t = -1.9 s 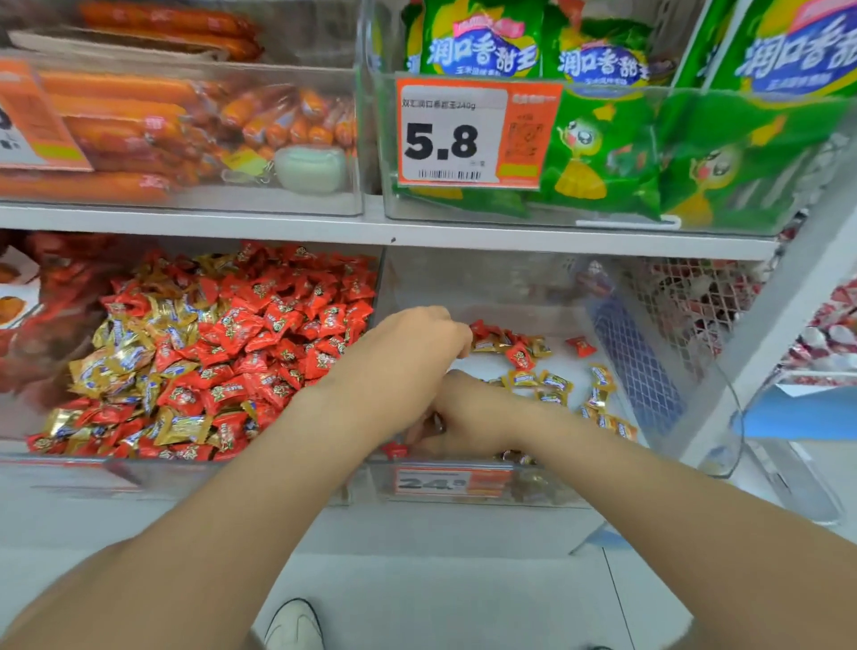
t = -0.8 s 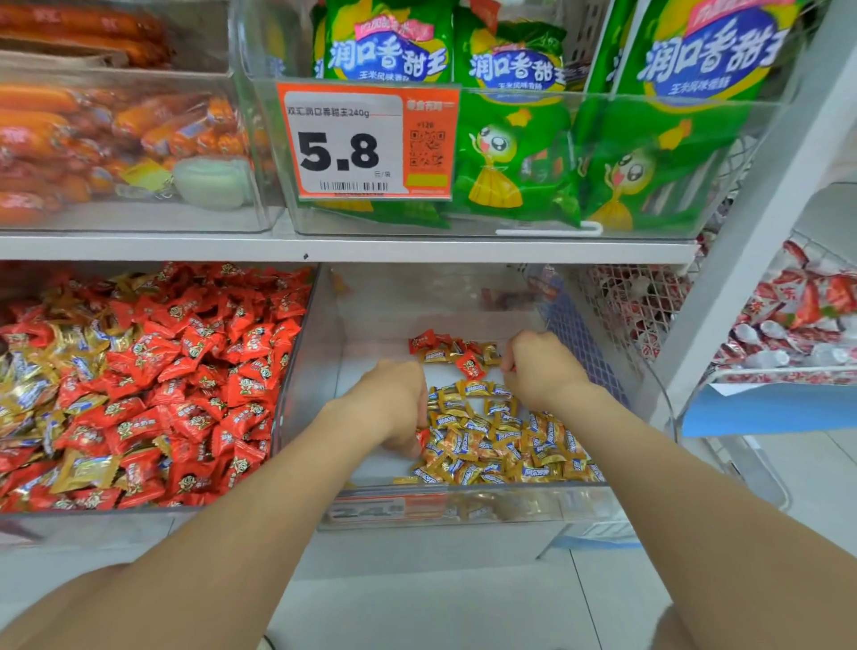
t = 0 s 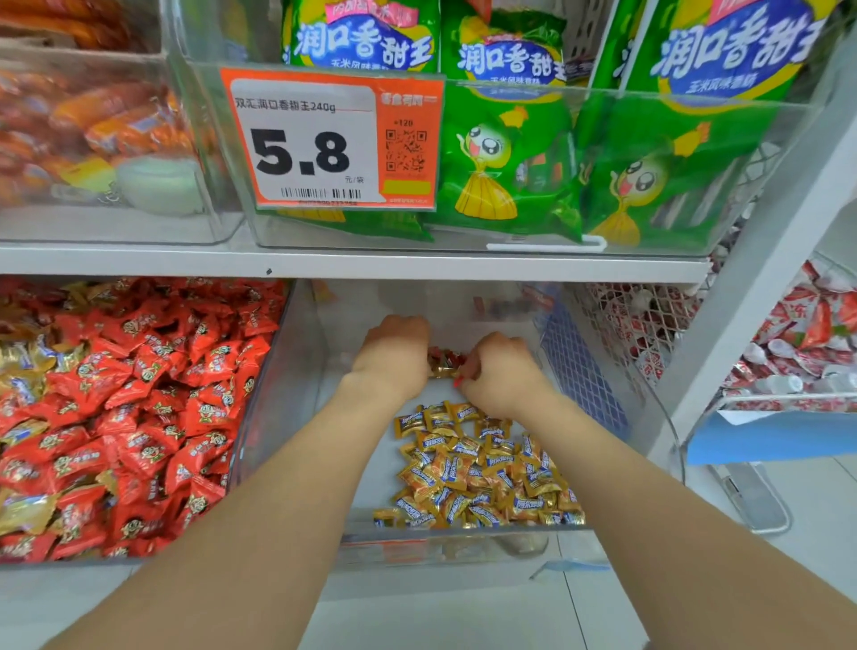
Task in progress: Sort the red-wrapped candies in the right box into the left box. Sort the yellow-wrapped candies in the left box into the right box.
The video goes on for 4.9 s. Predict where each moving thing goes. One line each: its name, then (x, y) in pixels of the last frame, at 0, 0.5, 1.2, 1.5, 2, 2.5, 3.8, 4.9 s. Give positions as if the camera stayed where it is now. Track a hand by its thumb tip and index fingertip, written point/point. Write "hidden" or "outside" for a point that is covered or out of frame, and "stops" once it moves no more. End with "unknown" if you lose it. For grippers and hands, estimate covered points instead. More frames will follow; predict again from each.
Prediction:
handful of red-wrapped candies: (434, 359) (430, 363) (438, 362) (424, 340) hidden hidden hidden hidden
handful of red-wrapped candies: (462, 371) (473, 356) (464, 371) (461, 359) (271, 372) hidden hidden hidden
left hand: (413, 354)/(415, 339) (414, 375)/(413, 349) (429, 372)/(426, 350) (427, 349)/(430, 332) (206, 361)/(230, 303) (178, 327)/(198, 274) (422, 483)/(441, 449) (73, 443)/(31, 369)
right hand: (458, 382)/(472, 376) (489, 355)/(474, 347) (466, 368)/(476, 367) (469, 335)/(472, 367) (342, 358)/(306, 342) (204, 374)/(219, 319) (536, 486)/(545, 453) (108, 482)/(100, 383)

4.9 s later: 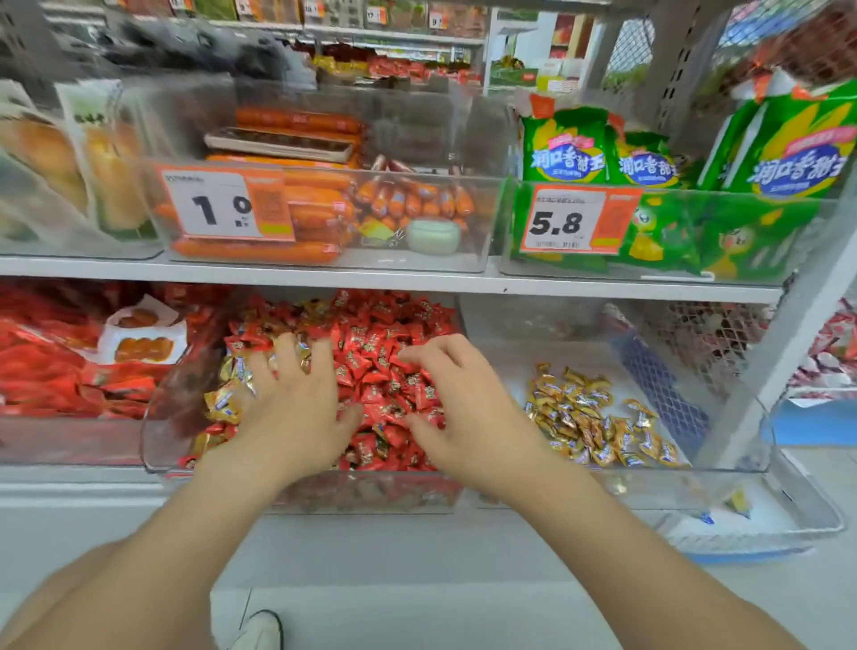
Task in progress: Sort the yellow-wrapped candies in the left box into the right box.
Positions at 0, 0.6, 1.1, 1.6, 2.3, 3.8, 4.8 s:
handful of yellow-wrapped candies: hidden (283, 351) (283, 351) (276, 361) (278, 336) (575, 396) hidden
left hand: (360, 400)/(326, 352) (286, 402)/(260, 359) (280, 389)/(277, 376) (271, 420)/(258, 345) (269, 340)/(269, 328) (551, 413)/(564, 404) (273, 419)/(272, 385)
right hand: (410, 416)/(402, 356) (318, 386)/(321, 362) (310, 376)/(299, 357) (311, 379)/(271, 331) (286, 337)/(292, 320) (597, 388)/(574, 380) (306, 385)/(301, 351)

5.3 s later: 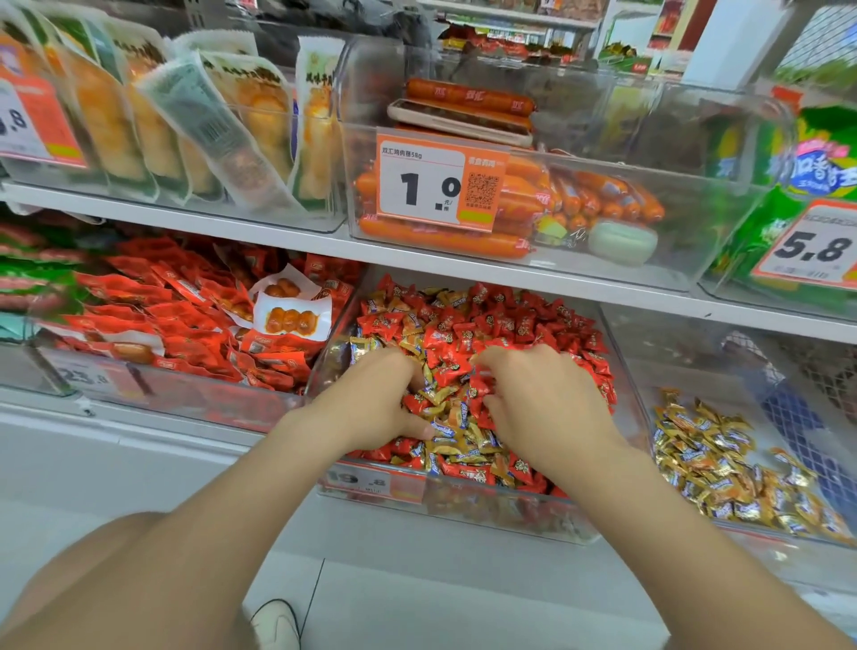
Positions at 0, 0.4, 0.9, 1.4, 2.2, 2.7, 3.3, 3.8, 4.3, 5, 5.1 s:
handful of yellow-wrapped candies: hidden (410, 394) (392, 375) (413, 389) (402, 387) (404, 364) (755, 439) hidden hidden hidden hidden
handful of yellow-wrapped candies: hidden (428, 417) (476, 376) (440, 422) (431, 420) (503, 370) (763, 437) hidden hidden hidden hidden
left hand: (439, 434)/(421, 383) (407, 422)/(410, 381) (394, 364)/(402, 359) (414, 394)/(432, 385) (408, 395)/(415, 393) (426, 366)/(427, 357) (742, 450)/(748, 442) (723, 449)/(679, 451) (478, 383)/(462, 354) (460, 372)/(388, 303) (460, 372)/(398, 303)
right hand: (495, 394)/(482, 377) (416, 431)/(446, 394) (468, 376)/(444, 367) (421, 444)/(428, 419) (413, 437)/(426, 406) (501, 335)/(486, 358) (785, 421)/(760, 433) (745, 427)/(710, 415) (500, 396)/(478, 374) (418, 304)/(419, 302) (420, 308)/(419, 319)

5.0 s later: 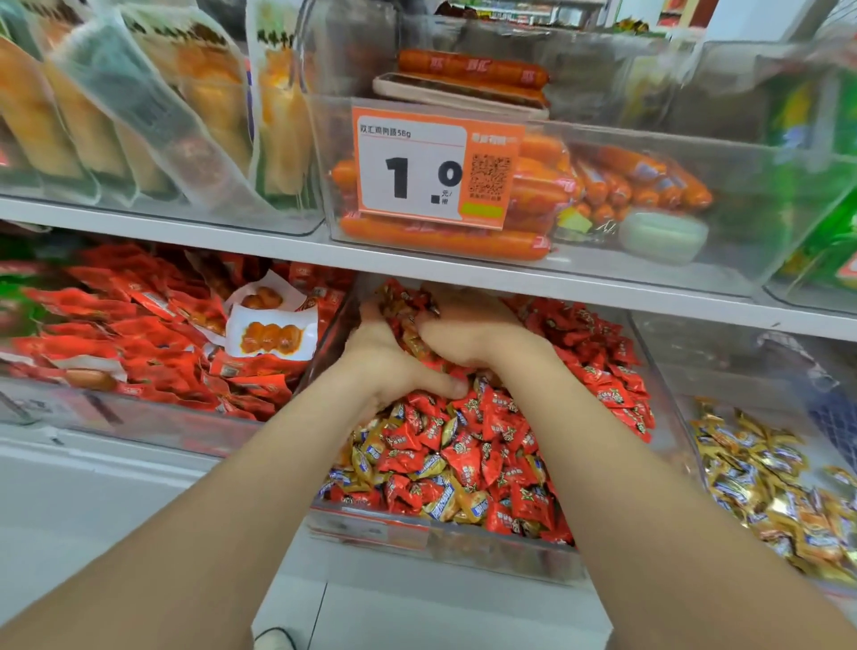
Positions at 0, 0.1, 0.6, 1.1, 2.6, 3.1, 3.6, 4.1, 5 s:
handful of red and yellow candies: (414, 328) (412, 329) (434, 370) (444, 419) hidden hidden hidden hidden hidden
handful of yellow-wrapped candies: hidden hidden hidden hidden hidden (414, 405) (409, 401) (418, 389) (431, 375)
handful of yellow-wrapped candies: hidden hidden hidden hidden (510, 413) (458, 397) (492, 358) (553, 366) (483, 419)
left hand: (467, 391)/(385, 310) (467, 392)/(395, 310) (456, 448)/(433, 332) (449, 480)/(428, 359) (422, 393)/(432, 394) (414, 382)/(403, 380) (428, 430)/(405, 407) (422, 399)/(417, 411) (453, 387)/(445, 371)
right hand: (418, 313)/(419, 308) (420, 317)/(420, 329) (472, 371)/(439, 324) (490, 445)/(462, 371) (548, 394)/(496, 404) (431, 410)/(439, 367) (480, 366)/(472, 352) (539, 370)/(506, 383) (456, 437)/(487, 385)

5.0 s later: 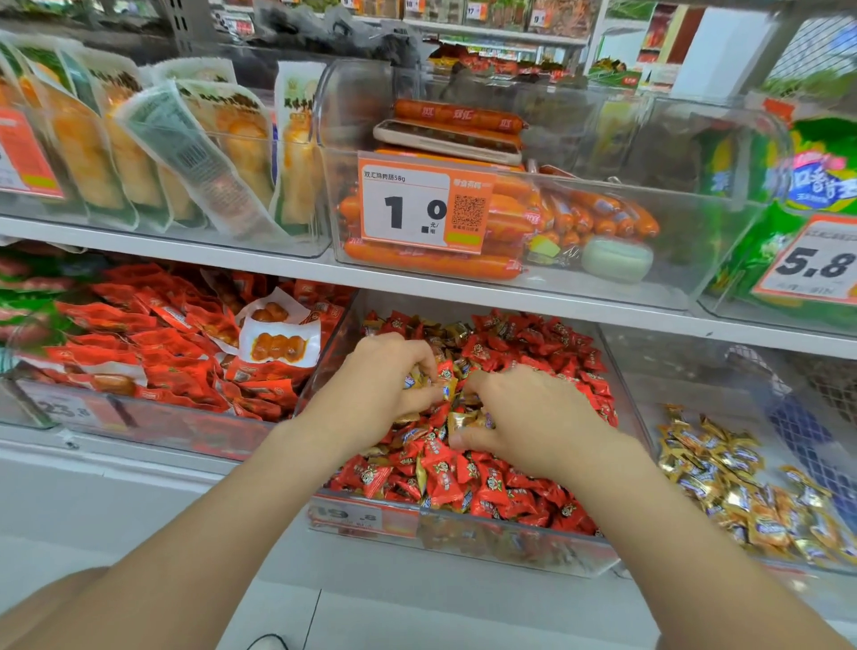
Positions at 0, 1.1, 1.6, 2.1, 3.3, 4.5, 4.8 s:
handful of yellow-wrapped candies: (422, 381) (602, 442) (753, 477) hidden hidden hidden hidden
handful of yellow-wrapped candies: (467, 420) (720, 396) (783, 471) hidden hidden hidden hidden
handful of yellow-wrapped candies: hidden hidden hidden hidden (394, 417) (394, 387) (398, 385)
handful of yellow-wrapped candies: hidden hidden hidden hidden hidden (459, 409) (480, 360)
left hand: (441, 391)/(434, 377) (638, 417)/(633, 411) (786, 508)/(755, 452) (533, 450)/(531, 423) (382, 420)/(405, 397) (376, 386)/(388, 382) (356, 390)/(393, 359)
right hand: (443, 434)/(472, 390) (700, 374)/(711, 415) (780, 448)/(755, 456) (613, 434)/(595, 441) (447, 430)/(436, 427) (466, 388)/(467, 396) (461, 350)/(450, 352)

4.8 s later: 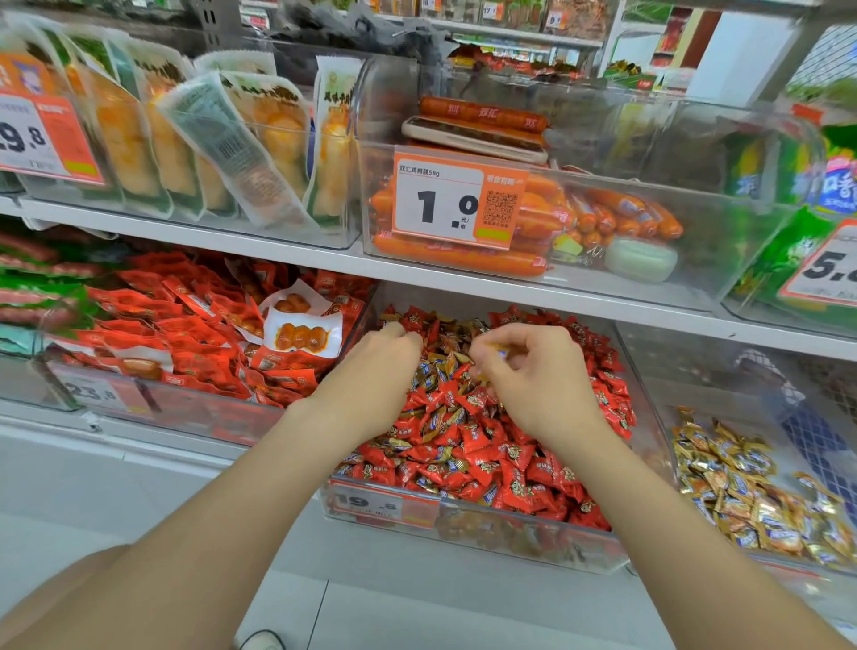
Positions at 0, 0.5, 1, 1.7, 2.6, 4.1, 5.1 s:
handful of yellow-wrapped candies: (418, 378) (422, 375) (427, 372) (440, 398) (440, 404) (461, 384) (787, 475)
handful of yellow-wrapped candies: (501, 355) (442, 376) (469, 384) (511, 364) (535, 391) (491, 405) outside
left hand: (376, 382)/(412, 353) (396, 390)/(416, 359) (448, 374)/(458, 367) (468, 455)/(450, 381) (466, 430)/(451, 405) (477, 401)/(464, 389) (830, 501)/(797, 478)
right hand: (483, 345)/(472, 347) (441, 390)/(436, 370) (458, 394)/(452, 377) (509, 361)/(501, 351) (527, 346)/(529, 375) (481, 422)/(514, 407) (836, 452)/(828, 461)

